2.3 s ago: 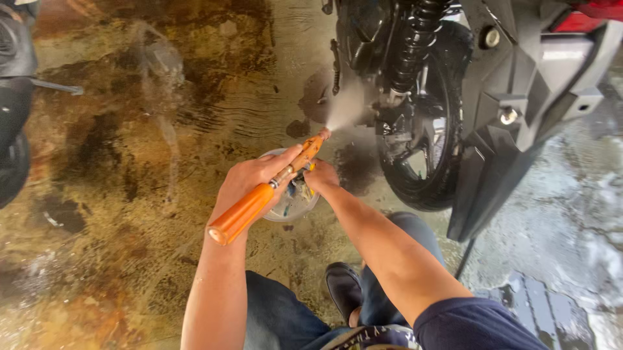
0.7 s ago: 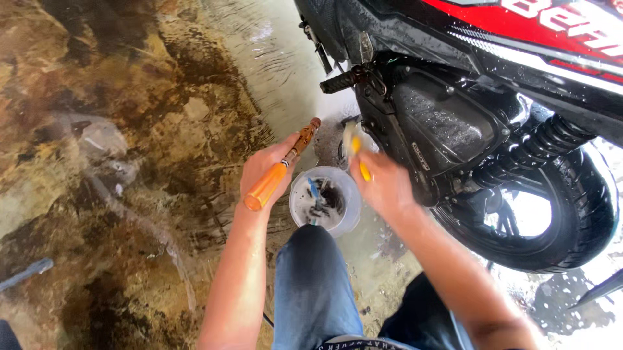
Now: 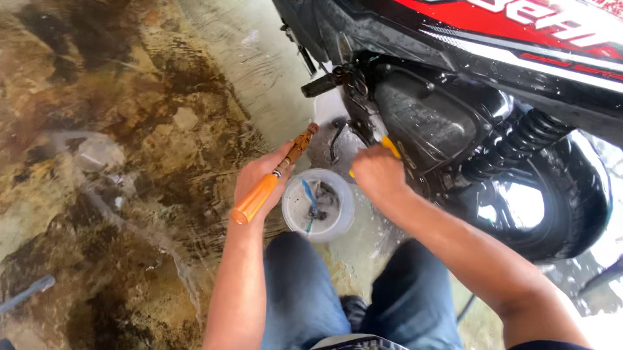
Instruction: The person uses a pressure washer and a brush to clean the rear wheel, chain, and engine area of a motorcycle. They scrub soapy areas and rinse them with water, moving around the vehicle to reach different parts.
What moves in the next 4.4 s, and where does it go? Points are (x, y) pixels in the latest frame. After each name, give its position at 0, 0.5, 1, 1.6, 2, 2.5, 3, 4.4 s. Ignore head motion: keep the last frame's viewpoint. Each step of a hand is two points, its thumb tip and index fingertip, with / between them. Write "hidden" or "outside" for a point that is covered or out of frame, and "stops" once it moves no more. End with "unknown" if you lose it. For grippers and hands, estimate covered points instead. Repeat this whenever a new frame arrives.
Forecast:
orange pressure washer spray gun: (276, 173) (269, 185) (277, 186) (304, 191) (296, 182) (255, 140) (255, 133) (219, 96)
yellow-handled brush: (386, 144) (372, 129) (342, 183) (334, 179) (353, 202) (334, 203) (327, 201) (333, 81)
translucent plastic bucket: (318, 205) (318, 205) (318, 205) (318, 205) (318, 205) (318, 205) (304, 206) (270, 163)
left hand: (292, 167)/(292, 141) (290, 181)/(293, 152) (298, 176)/(308, 151) (315, 187)/(335, 168) (306, 181)/(325, 167) (263, 138)/(270, 119) (271, 132)/(276, 110) (230, 94)/(234, 72)
right hand: (359, 157)/(363, 156) (345, 152)/(351, 148) (334, 194)/(342, 192) (335, 194)/(343, 194) (343, 191)/(345, 193) (345, 197)/(351, 199) (327, 186)/(332, 182) (320, 96)/(326, 86)

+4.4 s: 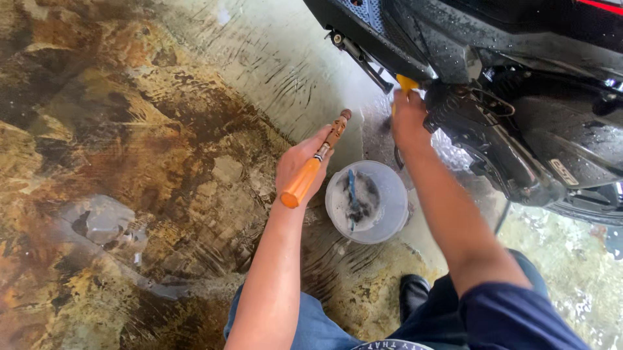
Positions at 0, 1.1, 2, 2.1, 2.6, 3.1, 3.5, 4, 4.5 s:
yellow-handled brush: (405, 85) (406, 91) (407, 90) (399, 88) (392, 81) (398, 84) (406, 89) (404, 89) (399, 135)
left hand: (331, 151)/(331, 124) (334, 154)/(333, 126) (348, 152)/(347, 125) (346, 155)/(345, 129) (335, 153)/(332, 125) (334, 152)/(333, 123) (340, 154)/(340, 125) (339, 153)/(337, 125) (338, 148)/(338, 120)
right hand: (392, 106)/(397, 93) (400, 91)/(414, 79) (397, 86)/(400, 85) (392, 91)/(397, 92) (390, 82)/(394, 90) (389, 92)/(393, 90) (396, 115)/(401, 99) (412, 114)/(415, 101) (409, 145)/(399, 147)

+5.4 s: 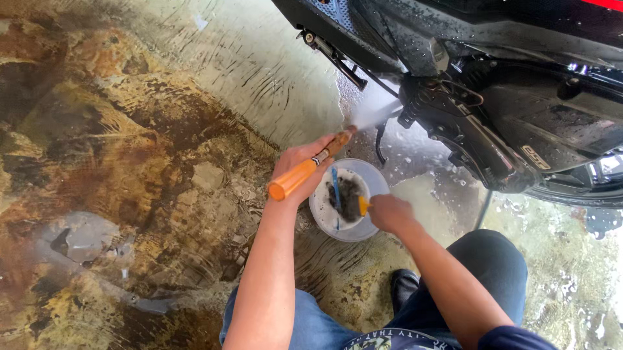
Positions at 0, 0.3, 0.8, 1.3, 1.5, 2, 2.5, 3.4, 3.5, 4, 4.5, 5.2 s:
orange pressure washer spray gun: (313, 161) (305, 152) (316, 153) (314, 157) (312, 158) (316, 162) (321, 152) (306, 164) (307, 164) (310, 160) (312, 162) (322, 160)
yellow-handled brush: (362, 205) (402, 182) (402, 128) (381, 122) (378, 121) (397, 160) (396, 155) (387, 99) (392, 105) (384, 96) (389, 101) (357, 198)
left hand: (334, 159)/(336, 131) (322, 148)/(319, 121) (332, 149)/(330, 122) (332, 153)/(330, 126) (331, 153)/(328, 125) (337, 163)/(337, 137) (331, 147)/(329, 128) (318, 161)/(315, 134) (319, 160)/(316, 133) (321, 157)/(319, 132) (326, 160)/(323, 133) (334, 155)/(332, 129)
right hand: (371, 208)/(374, 207) (435, 196)/(428, 192) (406, 147)/(410, 139) (385, 129)/(386, 135) (383, 132)/(385, 137) (404, 169)/(409, 177) (416, 170)/(415, 165) (388, 116)/(389, 113) (390, 118)/(389, 119) (386, 114)/(389, 108) (388, 115)/(389, 119) (380, 204)/(375, 200)

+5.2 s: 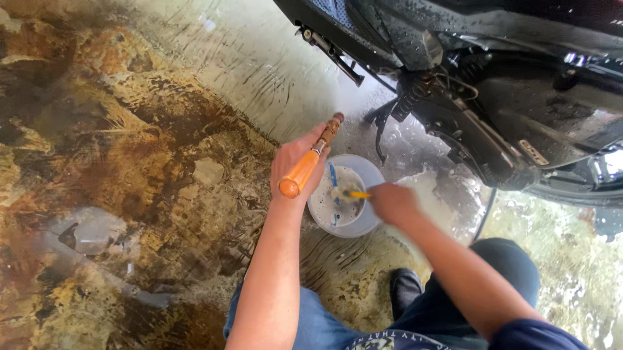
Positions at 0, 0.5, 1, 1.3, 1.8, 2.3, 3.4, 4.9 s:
orange pressure washer spray gun: (314, 153) (303, 157) (300, 158) (300, 156) (300, 157) (307, 157) (321, 148) (337, 173)
yellow-handled brush: (354, 194) (389, 133) (387, 69) (385, 70) (377, 74) hidden (363, 146) (378, 204)
left hand: (327, 148)/(325, 122) (319, 153)/(314, 124) (316, 152)/(313, 124) (318, 149)/(314, 121) (317, 151)/(311, 123) (325, 152)/(322, 122) (338, 137)/(332, 109) (356, 172)/(357, 141)
right hand: (377, 201)/(373, 197) (403, 162)/(401, 140) (380, 78)/(385, 68) (367, 88)/(369, 86) (363, 95)/(364, 93) (373, 84)/(378, 81) (373, 177)/(375, 166) (370, 191)/(371, 184)

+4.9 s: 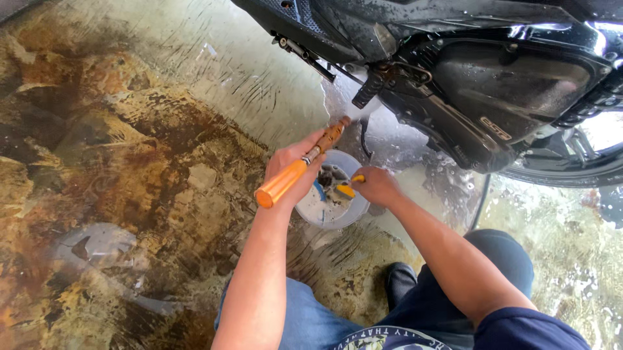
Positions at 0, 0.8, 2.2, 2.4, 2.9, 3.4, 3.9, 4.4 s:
orange pressure washer spray gun: (305, 161) (311, 177) (375, 230) (394, 241) (382, 216) (375, 187) (386, 188) (381, 183)
yellow-handled brush: (347, 189) (359, 191) (332, 185) (332, 185) (332, 185) (332, 185) (383, 210) (559, 220)
translucent plastic bucket: (331, 192) (331, 192) (331, 192) (331, 192) (341, 187) (390, 211) (395, 220) (395, 220)
left hand: (322, 159)/(321, 130) (335, 171)/(335, 140) (403, 236)/(420, 205) (417, 245)/(437, 221) (403, 218)/(420, 191) (396, 191)/(409, 166) (403, 191)/(415, 170) (395, 188)/(404, 168)
right hand: (352, 185)/(354, 179) (350, 181)/(354, 174) (402, 168)/(396, 168) (359, 184)/(354, 184) (367, 197)/(365, 196) (415, 231)/(410, 236) (366, 219)/(370, 210) (487, 217)/(485, 216)

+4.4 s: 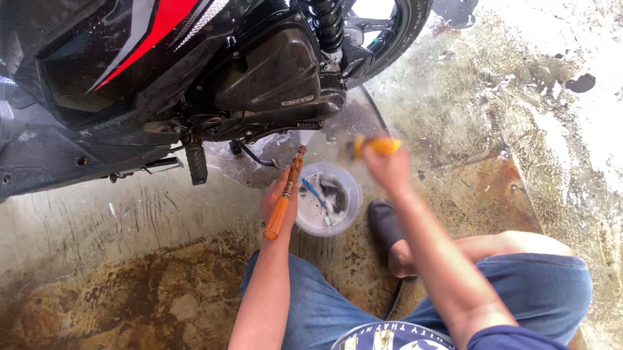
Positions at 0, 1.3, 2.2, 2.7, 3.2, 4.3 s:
orange pressure washer spray gun: (286, 193) (274, 200) (272, 202) (274, 200) (274, 202) (285, 214)
yellow-handled brush: (370, 147) (338, 78) (336, 68) (343, 73) (340, 70) (397, 104)
left hand: (298, 186)/(289, 168) (287, 187)/(276, 168) (286, 188)/(275, 169) (287, 187)/(275, 169) (287, 191)/(276, 171) (304, 195)/(291, 171)
right hand: (366, 144)/(366, 143) (349, 76)/(342, 68) (340, 70)/(339, 56) (341, 62)/(346, 57) (331, 64)/(336, 58) (387, 102)/(400, 99)

